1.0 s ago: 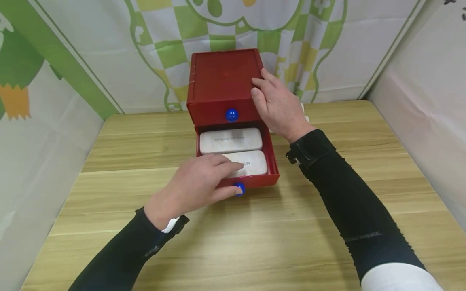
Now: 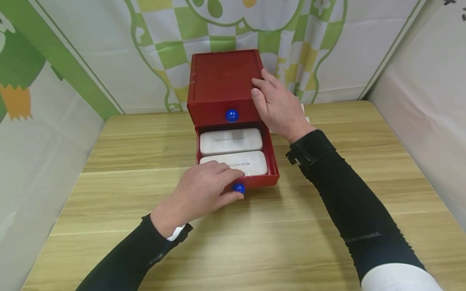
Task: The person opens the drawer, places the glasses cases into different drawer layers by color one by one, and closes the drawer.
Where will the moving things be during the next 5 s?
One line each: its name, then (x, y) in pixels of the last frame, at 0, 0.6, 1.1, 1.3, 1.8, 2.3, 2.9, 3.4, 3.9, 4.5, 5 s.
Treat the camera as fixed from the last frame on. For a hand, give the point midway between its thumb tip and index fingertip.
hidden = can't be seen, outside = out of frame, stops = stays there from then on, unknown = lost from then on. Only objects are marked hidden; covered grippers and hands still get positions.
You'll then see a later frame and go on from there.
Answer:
red drawer with blue knob: (238, 164) (238, 165) (238, 165) (238, 165) (238, 165) (238, 164) (237, 160) (235, 154) stops
left hand: (237, 186) (238, 190) (237, 191) (237, 191) (237, 191) (237, 189) (236, 182) (232, 171) stops

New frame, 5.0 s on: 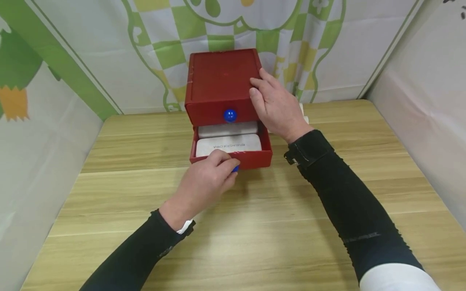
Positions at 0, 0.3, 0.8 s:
red drawer with blue knob: (232, 152) (232, 146) (232, 140)
left hand: (232, 169) (232, 163) (231, 154)

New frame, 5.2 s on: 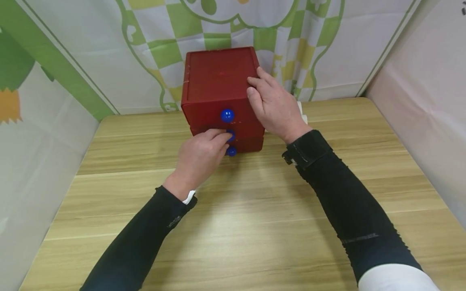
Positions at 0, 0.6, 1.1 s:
left hand: (224, 141) (212, 125) (202, 110)

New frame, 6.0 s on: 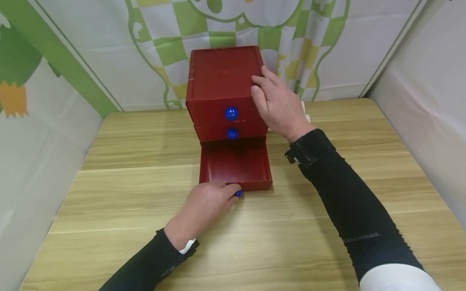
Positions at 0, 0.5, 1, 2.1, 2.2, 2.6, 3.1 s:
left hand: (233, 193) (233, 202) (233, 207) (198, 140) (190, 128) (169, 93) (187, 83)

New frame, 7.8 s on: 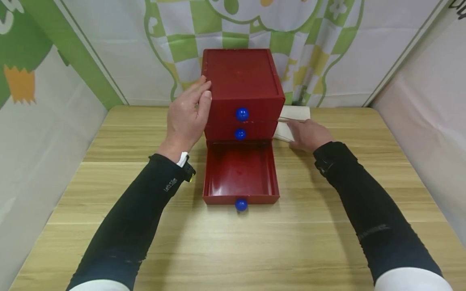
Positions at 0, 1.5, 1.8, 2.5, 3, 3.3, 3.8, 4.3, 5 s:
beige glasses case: (293, 133) (305, 140) (307, 146) (264, 157) (240, 154) (236, 155) stops
right hand: (281, 134) (301, 141) (305, 148) (264, 159) (243, 157) (238, 158) (235, 154) (233, 150) (233, 148)

